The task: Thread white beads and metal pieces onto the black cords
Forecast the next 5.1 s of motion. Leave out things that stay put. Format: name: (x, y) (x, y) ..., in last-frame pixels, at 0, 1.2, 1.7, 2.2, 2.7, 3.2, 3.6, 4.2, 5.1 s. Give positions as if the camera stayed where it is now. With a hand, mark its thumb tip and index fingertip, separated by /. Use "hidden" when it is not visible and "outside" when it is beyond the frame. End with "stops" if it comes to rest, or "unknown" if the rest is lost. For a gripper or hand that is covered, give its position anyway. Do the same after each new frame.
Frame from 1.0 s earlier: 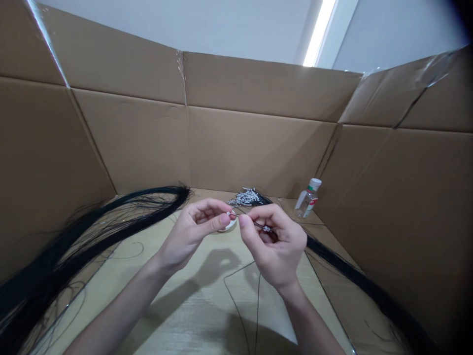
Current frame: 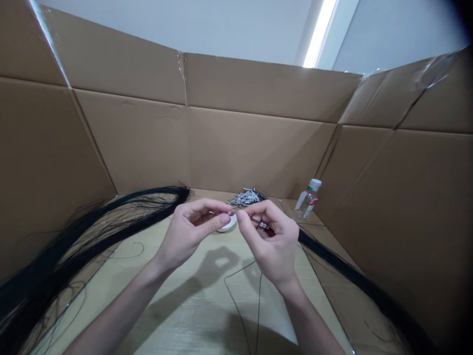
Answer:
black cord strung with beads: (260, 276) (257, 270) (257, 269) (257, 269) (257, 269) (263, 275) (264, 278) (266, 279) (270, 280)
left hand: (233, 217)/(233, 212) (232, 217)/(217, 202) (233, 217)/(218, 203) (234, 217)/(219, 203) (233, 217)/(218, 203) (232, 217)/(220, 200) (231, 221)/(222, 203) stops
right hand: (239, 213)/(242, 222) (245, 216)/(253, 234) (244, 217)/(254, 235) (244, 219)/(254, 236) (244, 217)/(255, 235) (243, 221)/(249, 237) (242, 227)/(251, 246) (243, 227)/(245, 239) (243, 226)/(243, 236)

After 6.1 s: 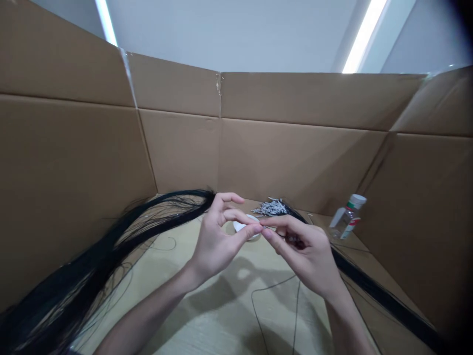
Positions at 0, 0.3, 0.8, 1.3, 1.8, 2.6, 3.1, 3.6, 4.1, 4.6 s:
black cord strung with beads: (299, 286) (293, 283) (292, 277) (290, 271) (285, 270) (301, 268) (303, 270) (319, 300) (319, 309) (318, 308)
small white bead: hidden hidden hidden hidden hidden hidden hidden (271, 221) (275, 218) (274, 212)
left hand: (261, 222)/(241, 206) (261, 223)/(240, 198) (259, 217)/(238, 196) (255, 214)/(234, 194) (253, 211)/(232, 191) unknown
right hand: (265, 232)/(259, 229) (271, 227)/(272, 234) (274, 222)/(274, 229) (264, 221)/(269, 231) (261, 215)/(258, 223) (287, 201)/(276, 202) (276, 210)/(274, 218) (295, 232)/(298, 236) (295, 235)/(300, 234) (295, 228)/(300, 226)

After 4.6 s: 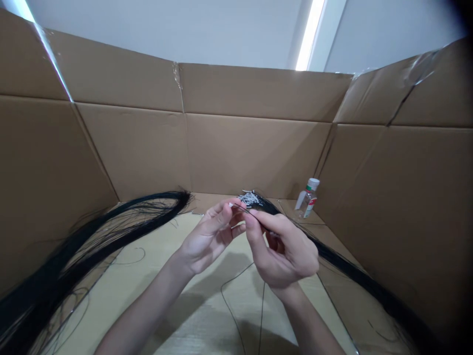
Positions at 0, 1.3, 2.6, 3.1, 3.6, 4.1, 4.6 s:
black cord strung with beads: (264, 286) (267, 283) (265, 275) (264, 275) (267, 277) (269, 280) (273, 276)
small white bead: (230, 204) (233, 207) (237, 210) (238, 210) (239, 210) (239, 211) (241, 214)
left hand: (232, 204)/(239, 207) (234, 206)/(238, 209) (242, 210)/(242, 210) (243, 211)/(242, 212) (244, 211)/(244, 212) (243, 210)/(243, 212) (240, 215)/(243, 218)
right hand: (249, 217)/(248, 214) (246, 216)/(247, 220) (249, 214)/(252, 227) (254, 217)/(259, 230) (256, 217)/(257, 229) (254, 218)/(257, 231) (247, 213)/(250, 225)

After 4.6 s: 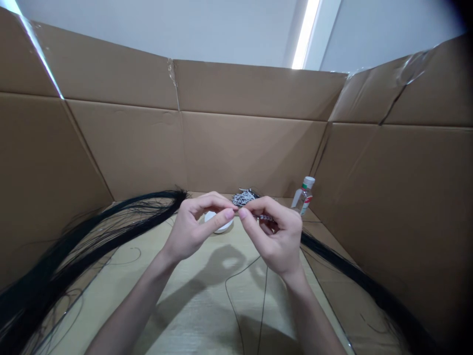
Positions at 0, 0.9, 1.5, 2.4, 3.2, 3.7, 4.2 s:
black cord strung with beads: (267, 272) (262, 267) (259, 265) (246, 249) (254, 252) (259, 252) (262, 260)
left hand: (235, 212)/(238, 216) (229, 208)/(230, 212) (225, 199)/(225, 206) (222, 196)/(222, 203) (227, 196)/(225, 202) unknown
right hand: (242, 211)/(244, 222) (237, 211)/(243, 208) (242, 201)/(240, 211) (232, 199)/(224, 213) (243, 188)/(239, 196) (237, 195)/(239, 202) (242, 194)/(247, 199)

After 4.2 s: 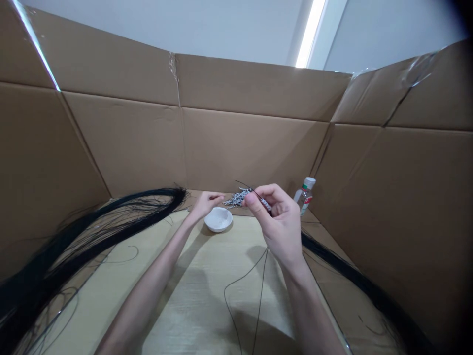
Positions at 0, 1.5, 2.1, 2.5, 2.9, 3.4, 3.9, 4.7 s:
black cord strung with beads: (265, 262) (262, 274) (263, 278) (266, 280) (265, 280) (267, 280) (265, 276) (261, 275)
left hand: (231, 198)/(229, 200) (233, 209)/(232, 205) (232, 212)/(226, 189) (229, 212)/(224, 184) (229, 211)/(222, 183) (229, 211)/(223, 183) (232, 207)/(222, 183) (232, 209)/(221, 195)
right hand: (245, 194)/(250, 199) (254, 206)/(257, 205) (248, 210)/(251, 209) (247, 211)/(248, 211) (248, 212)/(250, 212) (247, 213)/(247, 213) (239, 208)/(242, 210) (253, 217)/(255, 227)

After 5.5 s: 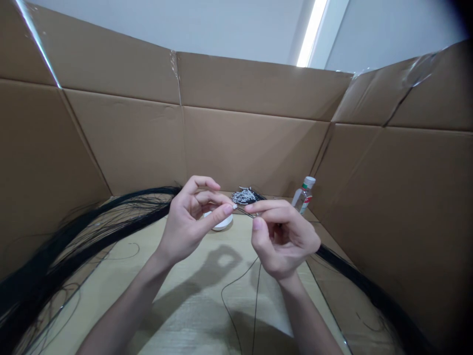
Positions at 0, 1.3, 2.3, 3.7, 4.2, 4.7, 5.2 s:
small white bead: (234, 206) (235, 208) (234, 207) hidden hidden (231, 201) (227, 197)
left hand: (234, 206)/(217, 192) (234, 207)/(218, 193) (233, 209)/(219, 192) (226, 210)/(226, 211) (231, 213)/(235, 210) (228, 206)/(226, 195) (226, 198)/(212, 186)
right hand: (254, 220)/(254, 228) (254, 218)/(256, 229) (252, 216)/(256, 230) (240, 211)/(264, 228) (239, 210)/(263, 228) (244, 204)/(240, 207) (241, 206)/(242, 199)

